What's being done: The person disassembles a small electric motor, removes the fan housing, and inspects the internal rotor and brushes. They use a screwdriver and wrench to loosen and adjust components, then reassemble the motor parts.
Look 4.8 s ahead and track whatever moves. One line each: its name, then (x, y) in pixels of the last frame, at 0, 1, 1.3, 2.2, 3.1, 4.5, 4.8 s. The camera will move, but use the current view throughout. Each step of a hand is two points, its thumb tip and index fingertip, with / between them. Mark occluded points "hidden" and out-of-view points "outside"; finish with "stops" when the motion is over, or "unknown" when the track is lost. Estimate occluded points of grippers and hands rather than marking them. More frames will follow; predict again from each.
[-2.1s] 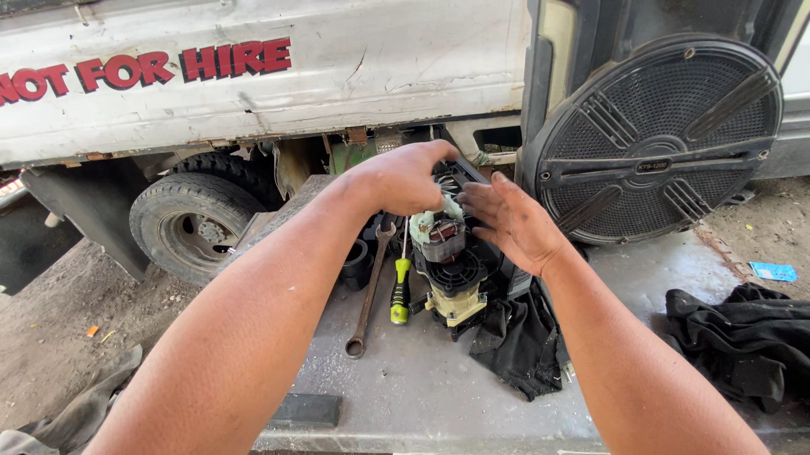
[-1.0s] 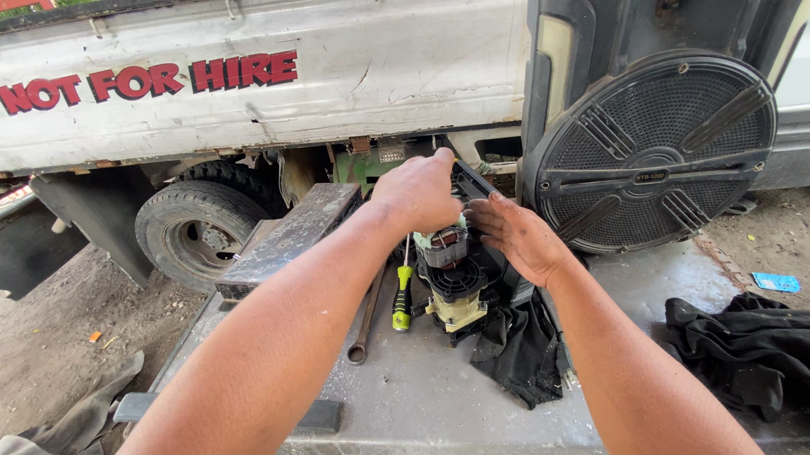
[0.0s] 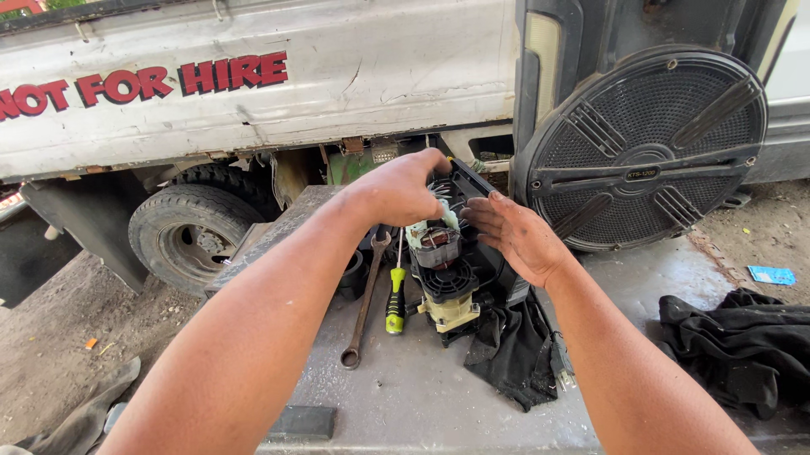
electric motor and pump assembly: (443, 270) (445, 270) (445, 269) (445, 267) (444, 264) (439, 239) (440, 237)
left hand: (442, 202)/(443, 167) (451, 200)/(434, 171) (456, 194)/(431, 160) (447, 195)/(432, 174) (436, 208)/(444, 172) (459, 316)/(418, 268) (454, 311)/(413, 268)
right hand: (496, 192)/(467, 201) (502, 191)/(472, 201) (504, 191)/(474, 202) (503, 191)/(473, 199) (475, 220)/(466, 209) (444, 240)/(441, 211) (455, 242)/(446, 210)

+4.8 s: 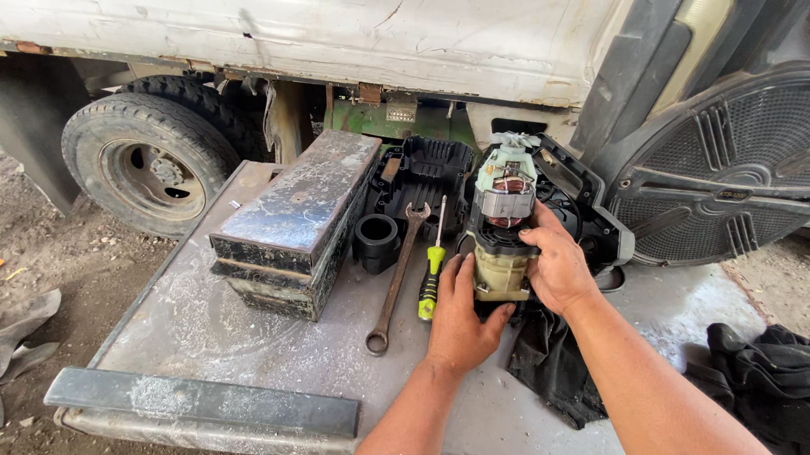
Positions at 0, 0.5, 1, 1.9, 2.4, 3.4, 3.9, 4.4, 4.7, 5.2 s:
electric motor and pump assembly: (505, 225) (504, 223) (477, 231) (462, 243) (460, 240) (459, 241) (463, 241) (471, 246) (478, 247) (488, 251)
left hand: (507, 309)/(466, 254) (526, 277)/(467, 226) (491, 257)/(475, 229) (430, 237)/(465, 231) (426, 236)/(457, 226) (428, 237)/(459, 227) (433, 239)/(465, 233) (445, 239)/(472, 236) (461, 241)/(477, 242) (486, 259)/(482, 236)
right hand: (526, 233)/(513, 195) (532, 221)/(513, 192) (523, 226)/(513, 200) (510, 243)/(496, 230) (524, 236)/(503, 228) (522, 237)/(502, 234) (507, 241)/(501, 257) (517, 250)/(511, 240) (532, 249)/(512, 240) (529, 266)/(506, 254)

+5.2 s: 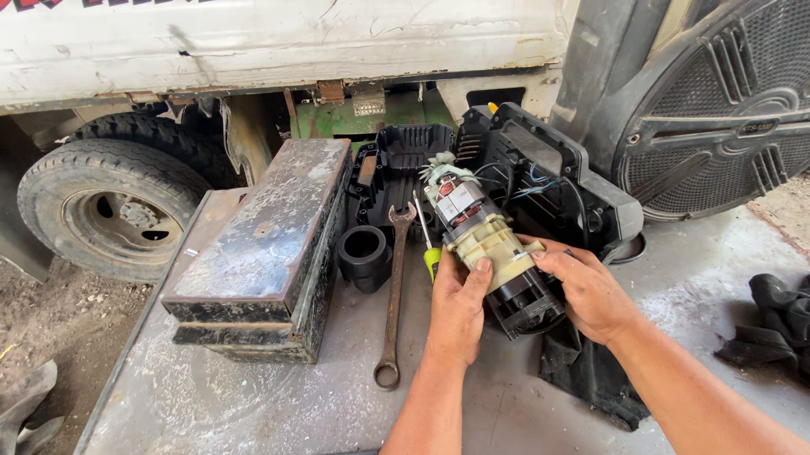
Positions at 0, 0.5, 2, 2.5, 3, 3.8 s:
green and black screwdriver: (429, 252) (429, 252) (433, 272) (423, 308) (487, 306) (495, 299)
left hand: (488, 258)/(479, 230) (497, 259)/(479, 225) (433, 306)/(413, 284) (419, 339)/(405, 308) (497, 352)/(474, 307) (517, 358)/(484, 309)
right hand: (538, 256)/(510, 244) (545, 257)/(520, 243) (516, 270)/(532, 238) (501, 235)/(488, 212) (503, 233)/(487, 204) (503, 230)/(478, 202)

